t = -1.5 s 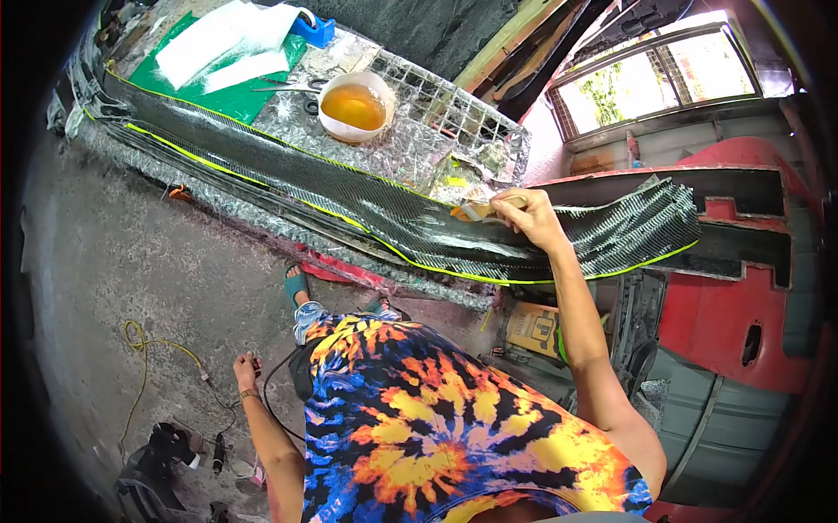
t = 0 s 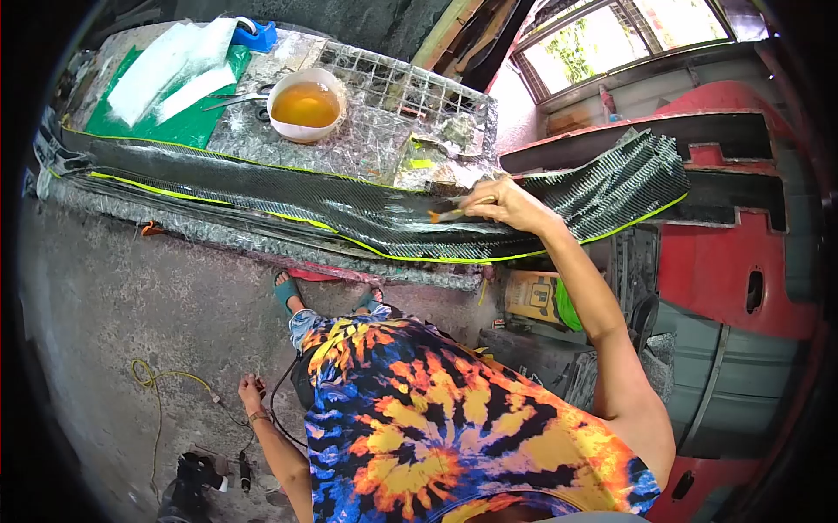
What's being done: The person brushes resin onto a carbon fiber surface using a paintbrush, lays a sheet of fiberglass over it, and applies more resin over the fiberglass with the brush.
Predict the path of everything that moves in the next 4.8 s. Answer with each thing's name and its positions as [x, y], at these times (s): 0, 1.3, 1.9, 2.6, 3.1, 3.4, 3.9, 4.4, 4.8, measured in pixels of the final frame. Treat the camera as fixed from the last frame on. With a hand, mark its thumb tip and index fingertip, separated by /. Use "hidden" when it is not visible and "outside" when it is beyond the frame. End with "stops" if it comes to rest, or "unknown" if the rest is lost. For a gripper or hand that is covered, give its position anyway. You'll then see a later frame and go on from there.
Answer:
wooden-handled paintbrush: [453, 214] [323, 109] [542, 192] [547, 241] [520, 244] [534, 251] [484, 255] [518, 239] [481, 234]
left hand: [250, 373]/[254, 379] [225, 395]/[233, 404] [221, 338]/[221, 344] [220, 329]/[220, 332] [226, 313]/[225, 317] [227, 309]/[227, 313] [228, 305]/[228, 309] [221, 301]/[222, 306] [214, 301]/[214, 305]
right hand: [473, 212]/[467, 205] [320, 112]/[318, 108] [565, 188]/[553, 192] [555, 253]/[558, 246] [528, 269]/[529, 256] [538, 270]/[541, 256] [486, 280]/[491, 266] [529, 245]/[523, 246] [469, 253]/[474, 242]

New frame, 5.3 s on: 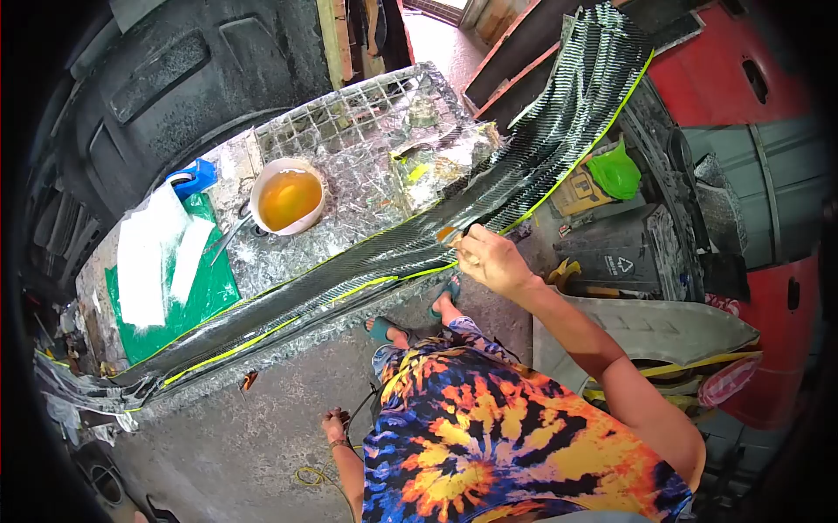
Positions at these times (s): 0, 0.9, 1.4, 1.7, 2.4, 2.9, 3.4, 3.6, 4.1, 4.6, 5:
wooden-handled paintbrush: [456, 239] [504, 189] [527, 193] [565, 175] [509, 213] [377, 214] [293, 220] [285, 218] stops
thin fiberglass sheet: hidden hidden hidden hidden hidden hidden hidden hidden [173, 286] [96, 280] [158, 315]
narrow white fiberglass strip: [190, 259] [190, 259] [190, 259] [190, 259] [190, 259] [190, 259] [197, 230] [194, 225] [154, 241] [166, 242] [175, 254]
left hand: [334, 406]/[337, 407] [344, 406]/[347, 408] [339, 404]/[341, 406] [343, 406]/[345, 408] [304, 429]/[313, 438] [165, 284]/[162, 282] [195, 267]/[186, 253] [182, 259]/[180, 259] [161, 265]/[158, 271] [90, 283]/[89, 290] [143, 369]/[141, 361]
right hand: [462, 254]/[459, 243] [525, 192]/[528, 186] [558, 201]/[553, 190] [597, 194]/[588, 182] [557, 223]/[550, 212] [263, 208]/[269, 199] [263, 243]/[277, 216] [253, 242]/[264, 215] [162, 259]/[191, 243] [161, 242]/[172, 242] [140, 292]/[143, 290]

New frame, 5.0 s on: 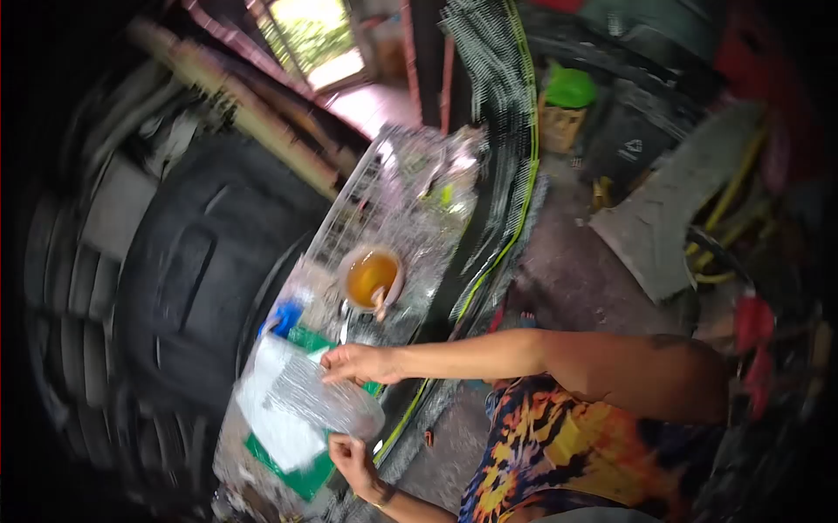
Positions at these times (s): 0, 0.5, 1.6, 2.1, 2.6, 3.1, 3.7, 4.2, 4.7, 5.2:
wooden-handled paintbrush: [380, 302] [380, 302] [380, 302] [380, 302] [378, 311] [374, 239] [520, 91] [505, 72] [514, 62] [488, 29]
thin fiberglass sheet: [334, 400] [554, 272] [622, 146] [570, 233] [606, 411] [575, 416] [548, 391] [573, 411] [555, 399] [555, 398]
left hand: [340, 447]/[334, 450] [548, 265]/[528, 252] [608, 133]/[604, 130] [584, 237]/[579, 240] [604, 413]/[604, 415] [573, 406]/[569, 411] [557, 391]/[553, 393] [580, 403]/[578, 406] [562, 395]/[557, 398] [559, 391]/[558, 395]
right hand: [314, 388]/[314, 390] [542, 251]/[533, 252] [614, 128]/[610, 131] [542, 139]/[529, 130] [383, 320]/[377, 314] [372, 217]/[370, 215] [530, 70]/[524, 75] [508, 54]/[502, 55] [517, 42]/[513, 46] [493, 17]/[489, 18]

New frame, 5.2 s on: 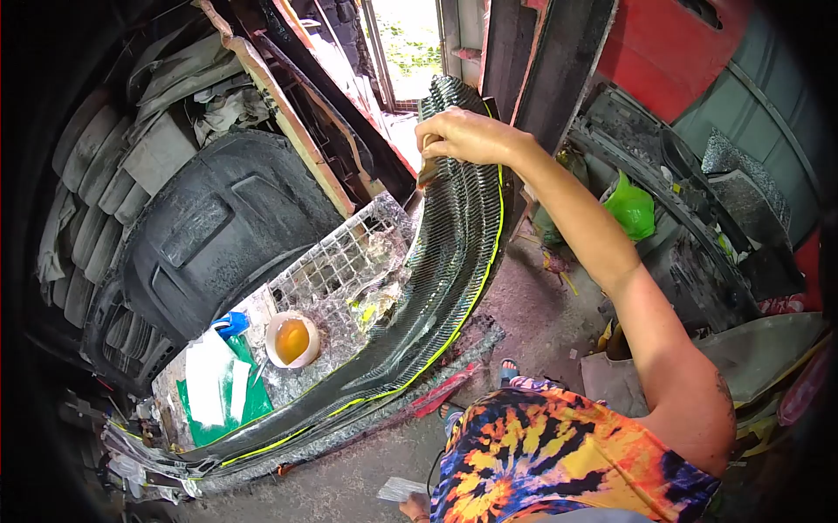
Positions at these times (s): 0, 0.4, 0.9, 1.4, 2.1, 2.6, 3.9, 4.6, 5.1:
wooden-handled paintbrush: [428, 169] [441, 191] [283, 241] [285, 307] [290, 355] stops
thin fiberglass sheet: [402, 490] [401, 489] [403, 505] outside [284, 470] [268, 472] [390, 413] [424, 308] [430, 292]
wispy translucent fiberglass layer: hidden hidden hidden hidden hidden [281, 486] [360, 455] [379, 458] [353, 481]
left hand: [407, 488]/[408, 489] [405, 485]/[403, 486] [408, 509]/[406, 510] outside [287, 473]/[277, 469] [258, 489]/[262, 472] [343, 460]/[325, 437] [359, 408]/[355, 397] [327, 462]/[326, 455]
right hand: [428, 160]/[429, 156] [428, 177]/[428, 171] [286, 212]/[296, 212] [290, 359]/[299, 350] [276, 465]/[279, 461] [271, 467]/[277, 460] [423, 406]/[419, 396] [431, 273]/[430, 269] [428, 254]/[424, 246]

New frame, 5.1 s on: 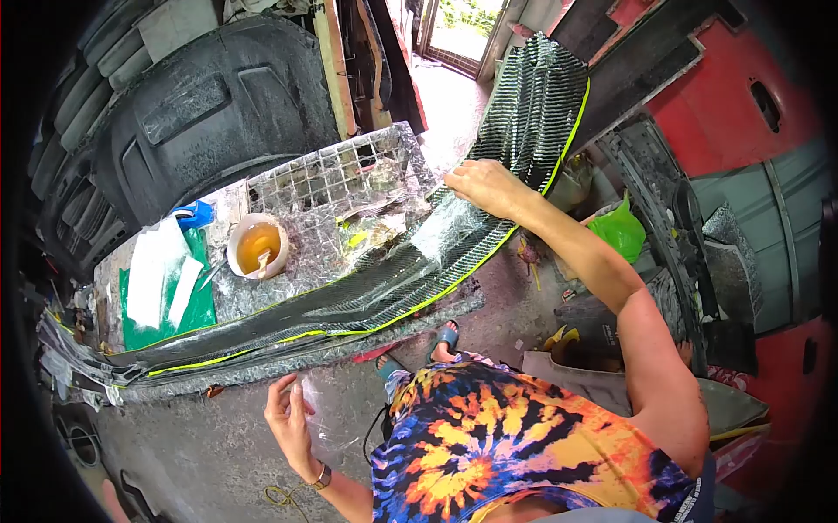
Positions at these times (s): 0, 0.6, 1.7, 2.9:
wooden-handled paintbrush: [262, 263] [262, 263] [493, 169] [496, 191]
thin fiberglass sheet: [449, 229] [478, 211] stops
wispy translucent fiberglass layer: [321, 412] [310, 458] [347, 453] [368, 454]
left hand: [297, 386]/[295, 378] [286, 446]/[285, 450] [333, 441]/[335, 443] [346, 444]/[348, 445]
right hand: [457, 194]/[457, 185] [290, 232]/[285, 217] [519, 162]/[508, 158] [516, 186]/[513, 184]

